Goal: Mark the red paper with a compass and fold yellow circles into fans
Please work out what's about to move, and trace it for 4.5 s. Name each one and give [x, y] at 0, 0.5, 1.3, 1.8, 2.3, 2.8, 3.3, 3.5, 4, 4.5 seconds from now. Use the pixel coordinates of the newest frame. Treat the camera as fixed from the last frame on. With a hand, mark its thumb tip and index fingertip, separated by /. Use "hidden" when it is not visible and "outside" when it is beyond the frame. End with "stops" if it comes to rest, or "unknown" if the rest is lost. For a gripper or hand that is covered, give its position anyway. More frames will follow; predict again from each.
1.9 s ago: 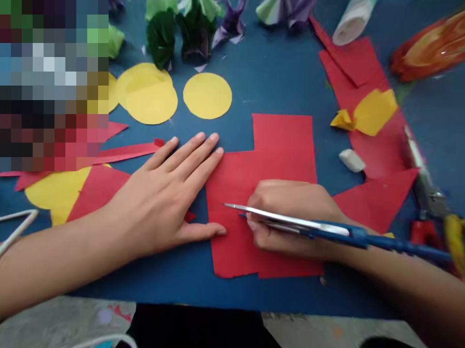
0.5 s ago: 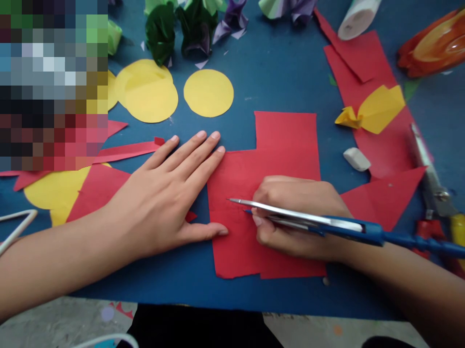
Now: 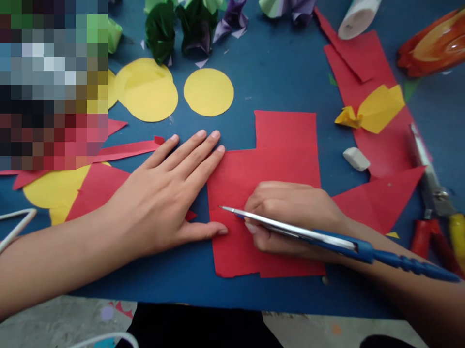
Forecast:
blue and silver drawing compass: [321, 239] [322, 241] [327, 240] [329, 236] [330, 234] [403, 144] [437, 150] [424, 125] [431, 124] [396, 134]
square red paper sheet: [263, 212] [263, 212] [263, 212] [263, 212] [263, 212] [263, 212] [263, 212] [263, 212] [273, 217] [274, 218]
left hand: [228, 224]/[226, 147] [229, 225]/[227, 147] [228, 224]/[228, 147] [228, 225]/[226, 147] [228, 225]/[226, 146] [228, 229]/[220, 146] [217, 209]/[230, 141] [218, 212]/[236, 161] [222, 212]/[229, 176] [224, 221]/[229, 173]
right hand: [253, 210]/[255, 229] [254, 212]/[258, 233] [257, 212]/[262, 232] [259, 212]/[266, 229] [257, 211]/[268, 231] [309, 167]/[317, 172] [319, 159]/[321, 166] [329, 141]/[311, 140] [341, 128]/[296, 146] [301, 157]/[290, 160]

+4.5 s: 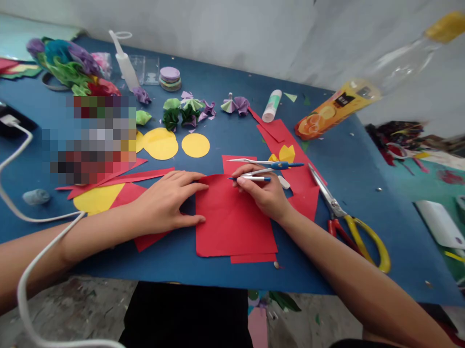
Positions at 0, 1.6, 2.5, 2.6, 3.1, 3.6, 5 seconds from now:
blue and silver drawing compass: [264, 168] [312, 160] [306, 161] [304, 161] [281, 171] [240, 203] [240, 208]
square red paper sheet: [233, 215] [203, 158] [228, 206] [228, 206] [227, 206] [222, 203] [222, 203]
left hand: [204, 217]/[207, 189] [159, 160]/[156, 112] [197, 201]/[198, 177] [198, 205]/[198, 178] [197, 210]/[198, 183] [195, 218]/[199, 183] [195, 219]/[199, 184]
right hand: [236, 177]/[234, 179] [288, 147]/[281, 150] [286, 145]/[275, 149] [286, 146]/[272, 146] [260, 172]/[242, 179] [220, 213]/[213, 216] [219, 214]/[213, 220]

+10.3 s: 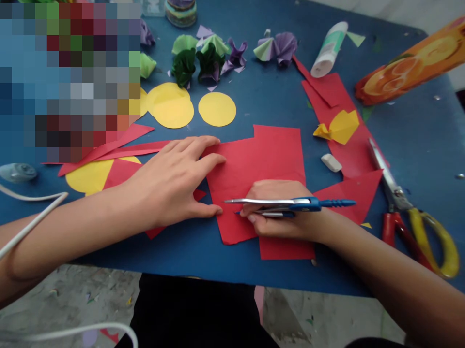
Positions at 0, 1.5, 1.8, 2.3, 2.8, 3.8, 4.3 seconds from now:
blue and silver drawing compass: [290, 206] [291, 206] [291, 206] [294, 203] [295, 201] [292, 195] [292, 194]
right hand: [250, 209]/[244, 218] [252, 210]/[244, 220] [252, 210]/[244, 219] [254, 207]/[246, 218] [256, 207]/[250, 218] [253, 201]/[245, 208] [252, 200]/[245, 205]

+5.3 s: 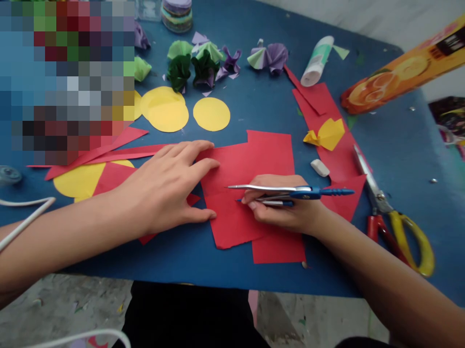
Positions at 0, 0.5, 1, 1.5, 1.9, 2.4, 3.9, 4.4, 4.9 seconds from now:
right hand: [250, 200]/[245, 205] [253, 201]/[246, 206] [253, 203]/[247, 210] [255, 203]/[248, 210] [256, 204]/[249, 211] [254, 206]/[248, 214] [256, 208]/[251, 215] [257, 207]/[254, 215] [258, 208]/[258, 216]

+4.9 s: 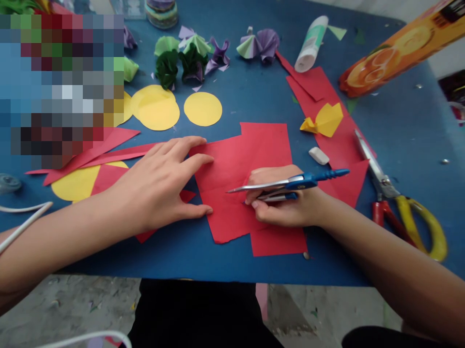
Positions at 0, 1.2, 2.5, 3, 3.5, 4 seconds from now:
right hand: [254, 200]/[254, 208] [254, 199]/[255, 209] [253, 200]/[249, 211] [250, 202]/[245, 211] [249, 202]/[242, 209] [246, 198]/[240, 204]

